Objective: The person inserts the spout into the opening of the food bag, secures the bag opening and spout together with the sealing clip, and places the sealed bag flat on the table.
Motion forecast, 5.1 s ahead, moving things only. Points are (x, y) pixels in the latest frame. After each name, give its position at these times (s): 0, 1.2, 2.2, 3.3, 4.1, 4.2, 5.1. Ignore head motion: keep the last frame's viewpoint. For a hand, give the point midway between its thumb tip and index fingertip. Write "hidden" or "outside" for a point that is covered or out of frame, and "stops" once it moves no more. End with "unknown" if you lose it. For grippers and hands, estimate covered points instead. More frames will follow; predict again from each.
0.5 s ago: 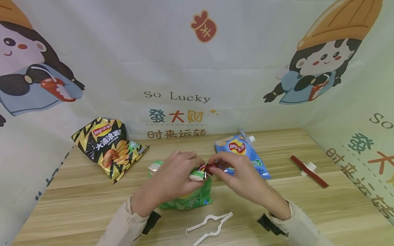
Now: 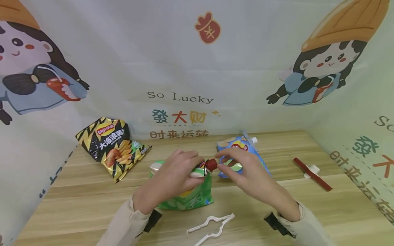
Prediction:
red-capped spout: (210, 165) (202, 164) (200, 162) (201, 163) (204, 166) (204, 166) (209, 163)
white sealing clip: (213, 227) (215, 229) (229, 197) (196, 167) (193, 163) (193, 163) (201, 161)
left hand: (199, 169) (192, 166) (191, 165) (193, 167) (195, 170) (194, 170) (194, 147)
right hand: (210, 160) (218, 224) (227, 203) (198, 178) (196, 164) (196, 164) (200, 162)

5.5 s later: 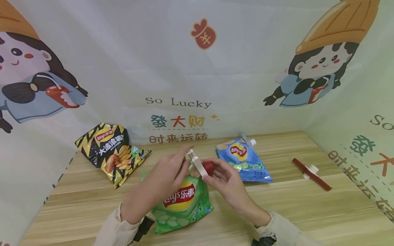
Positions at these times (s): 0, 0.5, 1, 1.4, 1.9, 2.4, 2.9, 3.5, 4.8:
green chip bag: (180, 196) (181, 197) (180, 200) (180, 202) (180, 204) (181, 208) (181, 207) (180, 206) (188, 171)
red-capped spout: (207, 167) (207, 167) (208, 170) (207, 171) (209, 176) (212, 182) (212, 181) (210, 179) (217, 147)
white sealing clip: (198, 165) (197, 165) (199, 169) (199, 169) (200, 172) (201, 173) (202, 174) (201, 177) (211, 146)
left hand: (189, 151) (194, 158) (198, 161) (197, 162) (198, 164) (202, 170) (202, 168) (196, 164) (170, 158)
right hand: (198, 165) (199, 165) (200, 164) (197, 168) (195, 172) (196, 178) (196, 176) (194, 179) (202, 147)

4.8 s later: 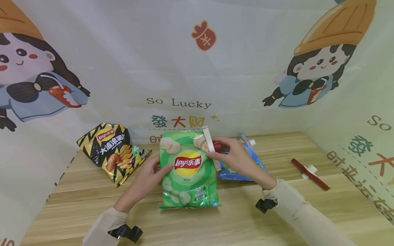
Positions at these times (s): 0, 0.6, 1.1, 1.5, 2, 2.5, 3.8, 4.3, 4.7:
green chip bag: (188, 169) (189, 162) (191, 159) stops
black and yellow chip bag: (113, 151) (113, 151) (113, 151) (113, 151) (113, 151) (113, 151) (105, 155) (109, 156) (111, 153)
left hand: (171, 157) (173, 150) (175, 149) (177, 151) (158, 146) (122, 153) (104, 166) (111, 165) (111, 161)
right hand: (202, 146) (202, 138) (205, 141) (204, 142) (184, 137) (148, 145) (132, 158) (136, 161) (140, 159)

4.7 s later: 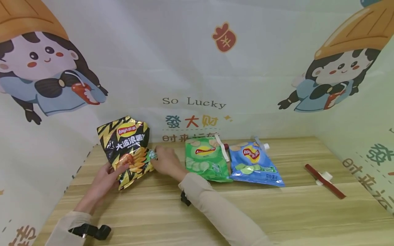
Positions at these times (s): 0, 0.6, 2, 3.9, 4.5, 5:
black and yellow chip bag: (127, 150) (150, 142) (218, 185) (216, 197) stops
red sealing clip: (325, 181) (325, 181) (325, 181) (325, 179) (304, 162) (264, 166)
white spout: (326, 177) (326, 177) (326, 177) (320, 178) (307, 158) (270, 166)
left hand: (126, 157) (145, 153) (198, 189) (185, 180) (180, 173) (189, 174)
right hand: (153, 156) (174, 145) (226, 188) (305, 169) (285, 157) (252, 165)

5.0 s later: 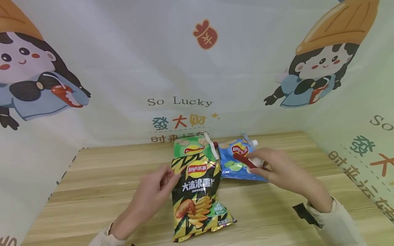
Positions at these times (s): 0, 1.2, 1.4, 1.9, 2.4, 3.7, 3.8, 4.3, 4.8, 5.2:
red sealing clip: (250, 163) (226, 152) (211, 157) (213, 164) (218, 169) (218, 167) (218, 167) (217, 169) (210, 167) (224, 183)
white spout: (255, 163) (227, 151) (224, 154) (222, 163) (225, 167) (225, 168) (225, 169) (227, 164) (224, 168) (245, 155)
left hand: (176, 174) (209, 165) (200, 160) (195, 162) (196, 167) (193, 156) (193, 157) (197, 160) (194, 159) (200, 170)
right hand: (240, 163) (221, 148) (219, 149) (206, 161) (210, 166) (210, 167) (210, 168) (213, 163) (210, 166) (225, 152)

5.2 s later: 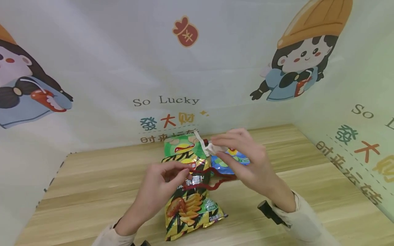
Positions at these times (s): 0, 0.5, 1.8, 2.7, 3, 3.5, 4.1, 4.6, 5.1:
black and yellow chip bag: (190, 195) (190, 195) (190, 195) (190, 195) (188, 191) (186, 192) (185, 193) (179, 189) (177, 190)
red sealing clip: (209, 180) (209, 215) (211, 237) stops
white spout: (215, 148) (219, 142) (215, 147) (214, 147) (213, 147) (213, 148) (211, 151) (206, 156) (203, 163)
left hand: (187, 169) (193, 199) (185, 225) (182, 165) (182, 152) (183, 151) (184, 151) (184, 152) (185, 157)
right hand: (208, 148) (212, 142) (206, 145) (207, 144) (208, 144) (207, 146) (205, 147) (204, 149) (198, 157)

